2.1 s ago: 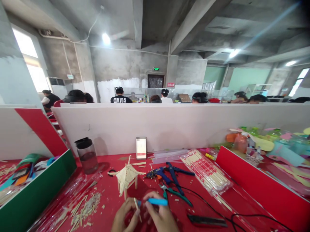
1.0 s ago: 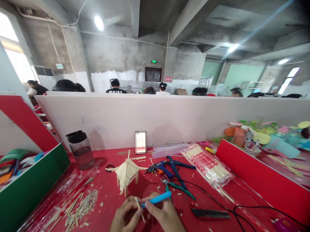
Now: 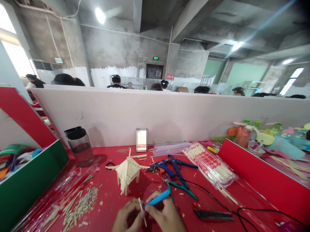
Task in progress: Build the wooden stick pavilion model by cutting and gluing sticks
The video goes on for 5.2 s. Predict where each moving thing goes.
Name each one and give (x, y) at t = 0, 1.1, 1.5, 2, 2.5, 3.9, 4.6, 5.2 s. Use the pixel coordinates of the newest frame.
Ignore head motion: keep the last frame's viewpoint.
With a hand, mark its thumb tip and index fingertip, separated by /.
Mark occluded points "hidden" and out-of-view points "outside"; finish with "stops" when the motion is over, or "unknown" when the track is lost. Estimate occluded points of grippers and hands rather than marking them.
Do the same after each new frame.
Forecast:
blue pen: (158, 198) (150, 199) (150, 193) (147, 193) (149, 200) stops
thin wooden stick: (142, 211) (139, 210) (139, 205) (141, 205) (138, 202) (141, 205) (142, 206) (143, 207)
dark blue cutting pliers: (178, 167) (178, 167) (178, 167) (178, 167) (178, 167) (178, 167) (180, 147) (164, 199)
left hand: (146, 208)/(145, 221) (142, 207)/(141, 219) (143, 203)/(142, 215) (145, 204)/(144, 214) (143, 204)/(142, 207) (141, 204)/(137, 193) unknown
right hand: (146, 205)/(148, 204) (144, 200)/(145, 203) (149, 191)/(148, 188) (148, 205)/(144, 193) (145, 210)/(142, 211) (180, 164)/(181, 161) (180, 154)/(184, 147) (154, 210)/(154, 199)

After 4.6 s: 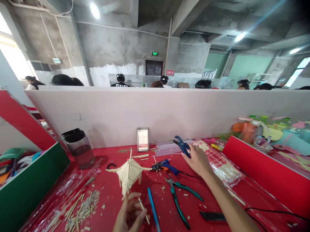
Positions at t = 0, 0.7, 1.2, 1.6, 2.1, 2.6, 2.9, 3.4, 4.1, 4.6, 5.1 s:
thin wooden stick: (145, 211) (147, 212) (145, 209) (152, 207) (150, 196) (153, 197) (150, 195) stops
dark blue cutting pliers: (183, 146) (168, 203) (164, 201) (173, 198) (178, 225) (159, 227) (154, 224) (151, 224) stops
right hand: (183, 153)/(186, 145) (158, 215)/(158, 203) (153, 211)/(156, 200) (161, 200)/(165, 192) (170, 201)/(168, 219) (155, 221)/(150, 216) (152, 217)/(148, 213) (148, 221)/(143, 215) (150, 222)/(144, 216) (151, 219)/(146, 215) (151, 221)/(147, 216)

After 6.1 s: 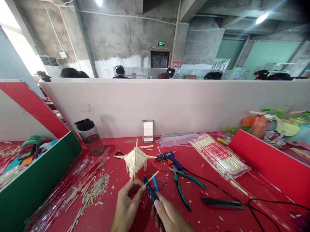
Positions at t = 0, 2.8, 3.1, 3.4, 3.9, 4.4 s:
dark blue cutting pliers: (153, 197) (149, 197) (149, 198) (149, 198) (148, 200) (156, 205)
right hand: (155, 198)/(149, 193) (154, 203)/(149, 203) unknown

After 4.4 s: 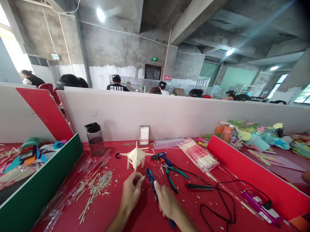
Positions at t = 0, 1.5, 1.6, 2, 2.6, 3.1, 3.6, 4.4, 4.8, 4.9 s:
dark blue cutting pliers: (155, 187) (174, 150) stops
short cut stick piece: hidden hidden hidden (145, 160) (140, 165) stops
right hand: (156, 178)/(153, 199) (161, 156)/(157, 153) (154, 161)/(150, 160) (146, 159)/(144, 160) (141, 166)/(140, 168) (139, 167)/(140, 168) (139, 166)/(142, 167) (140, 162)/(142, 166) stops

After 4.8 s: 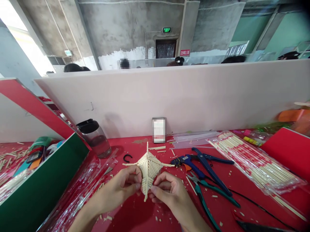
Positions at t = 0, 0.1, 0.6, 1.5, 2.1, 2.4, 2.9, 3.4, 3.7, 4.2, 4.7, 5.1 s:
blue hot glue gun: (186, 162) (186, 162) (186, 162) (187, 163) (186, 162) (185, 162) (191, 155) (210, 155) (228, 177) (223, 181) (203, 167) (194, 182)
left hand: (145, 185)/(139, 186) (144, 185)/(139, 186) (138, 180)/(136, 184) (143, 185)/(143, 196) (142, 183)/(142, 191) (141, 181)/(141, 187) (139, 181)/(141, 186) (139, 181)/(141, 187) (138, 179)/(140, 185) outside outside (126, 208)/(124, 211)
right hand: (149, 186)/(155, 187) (149, 185)/(155, 187) (154, 186)/(160, 186) (190, 167)/(190, 161) (195, 168)/(193, 165) (195, 168)/(191, 162) (197, 162)/(195, 163) (211, 167)/(211, 161) (224, 186)/(224, 184) (217, 187)/(213, 180) (201, 172)/(197, 168) (190, 189)/(183, 180)

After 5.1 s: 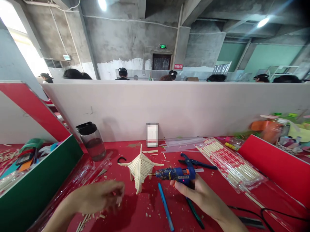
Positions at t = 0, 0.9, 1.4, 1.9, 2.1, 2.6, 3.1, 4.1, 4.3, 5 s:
blue hot glue gun: (178, 175) (162, 198) (152, 212) (158, 203) stops
short cut stick piece: hidden (107, 196) (119, 206) (134, 208) hidden hidden hidden hidden hidden hidden
left hand: (120, 202)/(118, 205) (110, 191)/(108, 194) (124, 199)/(121, 209) (131, 205)/(134, 211) (129, 199)/(130, 206) (115, 178)/(113, 187) (92, 187)/(104, 177) unknown
right hand: (175, 181)/(171, 177) (172, 213)/(165, 186) (148, 215)/(145, 204) (128, 216)/(131, 217) (135, 225)/(137, 226) (141, 209)/(149, 214) (159, 196)/(164, 200) (90, 212)/(87, 205) (88, 220)/(85, 214) (150, 177)/(146, 177)

